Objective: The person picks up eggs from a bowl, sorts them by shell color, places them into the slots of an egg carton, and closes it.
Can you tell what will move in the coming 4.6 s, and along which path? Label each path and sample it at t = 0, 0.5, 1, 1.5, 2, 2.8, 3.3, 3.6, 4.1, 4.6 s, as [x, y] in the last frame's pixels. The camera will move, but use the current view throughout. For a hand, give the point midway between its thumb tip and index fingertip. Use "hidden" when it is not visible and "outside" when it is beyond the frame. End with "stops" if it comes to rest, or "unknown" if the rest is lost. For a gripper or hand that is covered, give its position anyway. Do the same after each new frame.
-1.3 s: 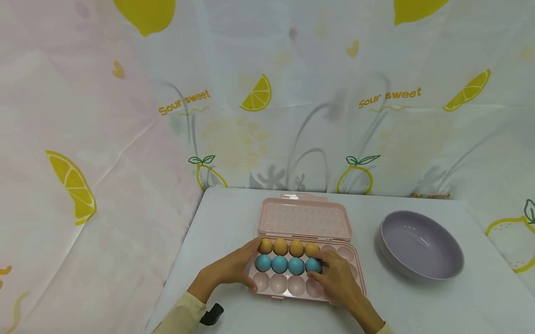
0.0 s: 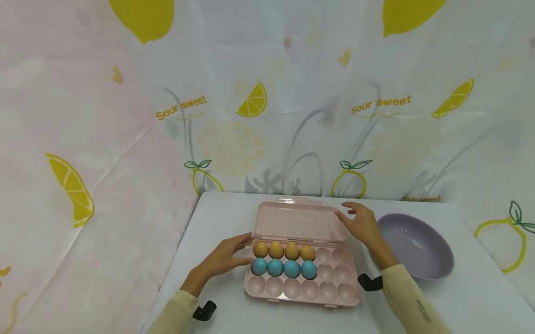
pink plastic egg carton with hinged lid: [301, 250] [301, 250] [301, 248] [301, 247] [302, 244] [305, 259] [303, 271] stops
left hand: [249, 248] [249, 210] [251, 205] [251, 204] [249, 195] [246, 214] [262, 262] [265, 272] [275, 289] [275, 291]
right hand: [335, 208] [336, 207] [335, 211] [335, 212] [341, 197] [350, 220] [337, 268] [330, 275] [319, 291] [318, 290]

